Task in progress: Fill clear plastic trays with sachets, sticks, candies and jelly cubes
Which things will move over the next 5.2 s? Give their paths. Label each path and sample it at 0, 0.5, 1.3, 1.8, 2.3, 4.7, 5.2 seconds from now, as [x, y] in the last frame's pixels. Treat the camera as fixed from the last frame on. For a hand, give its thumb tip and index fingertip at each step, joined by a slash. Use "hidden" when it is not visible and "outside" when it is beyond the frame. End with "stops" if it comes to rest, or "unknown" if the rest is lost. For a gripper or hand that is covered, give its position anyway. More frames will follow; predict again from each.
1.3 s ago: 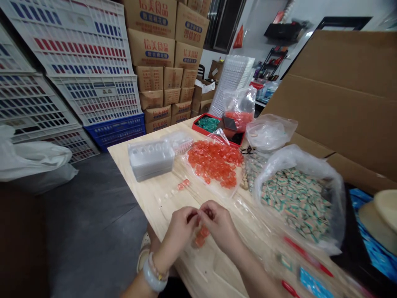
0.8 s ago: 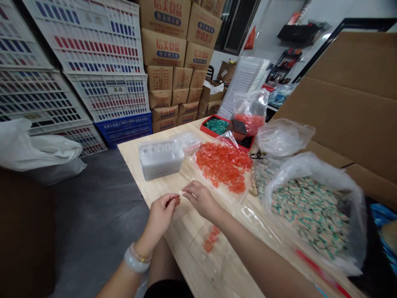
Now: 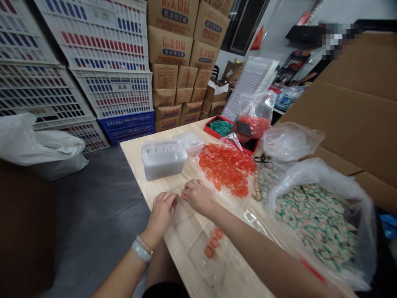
red jelly cube: [177, 195] [185, 193] stops
red jelly cube: hidden [223, 187] [214, 200] [175, 199] [175, 200] [178, 195] [178, 195]
red jelly cube: hidden hidden hidden hidden hidden [269, 283] [197, 238]
left hand: [174, 203]/[180, 198] [219, 179]/[218, 181] [219, 198]/[218, 203] [169, 204]/[171, 201] [170, 205]/[171, 199] [268, 283]/[262, 280] [200, 239]/[200, 243]
right hand: [181, 198]/[182, 197] [225, 187]/[221, 186] [217, 201]/[214, 193] [177, 200]/[176, 200] [177, 200]/[176, 192] [277, 291]/[266, 280] [198, 245]/[194, 229]

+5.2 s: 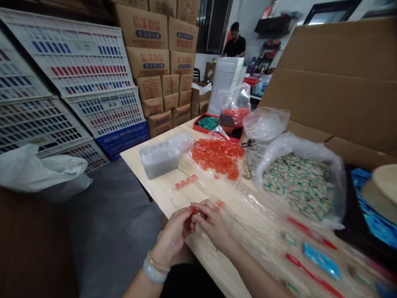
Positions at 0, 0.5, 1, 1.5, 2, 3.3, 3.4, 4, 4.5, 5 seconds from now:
red jelly cube: [194, 210] [176, 207] [180, 200] [185, 204] [190, 200] [208, 186] [208, 185] [235, 113] hidden hidden
right hand: [195, 215]/[191, 204] [177, 208]/[171, 204] [184, 202]/[181, 204] [189, 204]/[186, 206] [194, 202]/[189, 204] [210, 189]/[206, 185] [211, 188]/[207, 184] [235, 117]/[234, 117] [236, 160]/[234, 160] [235, 156]/[232, 156]

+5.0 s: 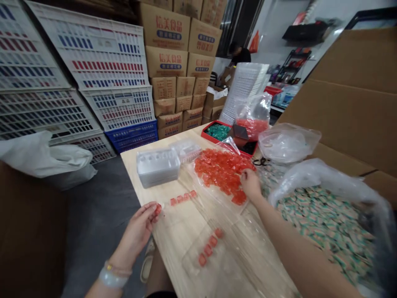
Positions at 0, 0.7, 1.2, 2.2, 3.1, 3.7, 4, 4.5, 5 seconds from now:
red jelly cube: [158, 210] [174, 217] [172, 224] [160, 210] [165, 194] stops
left hand: [156, 206]/[160, 205] [168, 219]/[169, 217] [164, 223]/[167, 219] [160, 224]/[164, 215] [167, 235]/[172, 231] [170, 224]/[176, 219] [173, 212]/[174, 214] [157, 220]/[161, 215] [171, 230]/[172, 229]
right hand: [243, 175]/[240, 174] [172, 224]/[166, 218] [168, 231]/[163, 225] [175, 208]/[174, 202] [189, 217]/[188, 218] [190, 218]/[188, 216] [187, 219]/[186, 222] [173, 230]/[174, 231] [190, 217]/[190, 219]

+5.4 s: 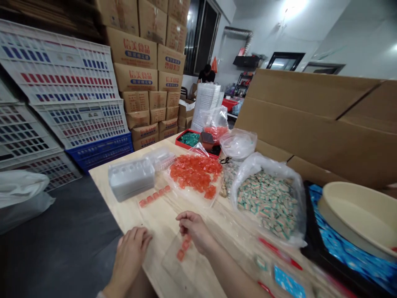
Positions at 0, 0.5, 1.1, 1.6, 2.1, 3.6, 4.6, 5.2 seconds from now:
red jelly cube: hidden hidden hidden hidden hidden [220, 194] [213, 187] [209, 186]
left hand: [149, 236]/[149, 236] [184, 176]/[181, 183] [201, 175]/[202, 169] [185, 156]/[186, 157] [194, 170]/[197, 172] [219, 192]/[216, 193] [211, 185]/[211, 185] [212, 189]/[210, 185]
right hand: [182, 223]/[179, 219] [220, 136]/[218, 138] [205, 143]/[205, 141] [204, 160]/[201, 159] [209, 175]/[206, 172] [227, 208]/[227, 201] [215, 186]/[214, 188] [212, 185]/[212, 188]

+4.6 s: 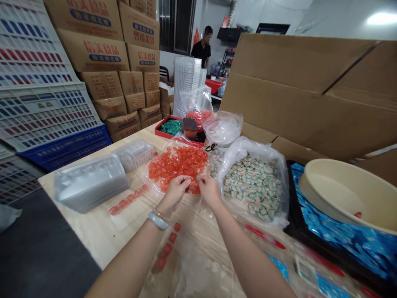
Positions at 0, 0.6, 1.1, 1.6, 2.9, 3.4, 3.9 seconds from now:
red jelly cube: [195, 183] [190, 182] [185, 186] [182, 188] [187, 188] [195, 132] hidden
red jelly cube: hidden hidden hidden hidden hidden [175, 180] [172, 173]
right hand: [198, 180]/[197, 183] [193, 181]/[194, 184] [197, 181]/[194, 184] [184, 187]/[183, 189] [193, 186]/[191, 184] [196, 136]/[195, 135] [175, 171]/[172, 170]

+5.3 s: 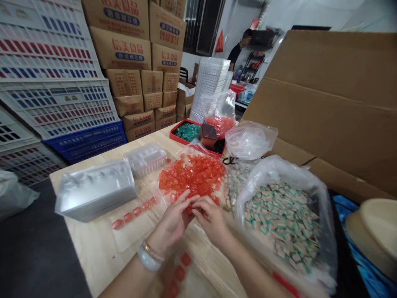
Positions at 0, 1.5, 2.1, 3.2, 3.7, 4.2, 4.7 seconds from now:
red jelly cube: [191, 207] outside outside outside outside outside outside
left hand: [192, 201]/[192, 191] outside outside outside outside outside outside
right hand: [194, 214]/[187, 210] outside outside outside outside outside outside

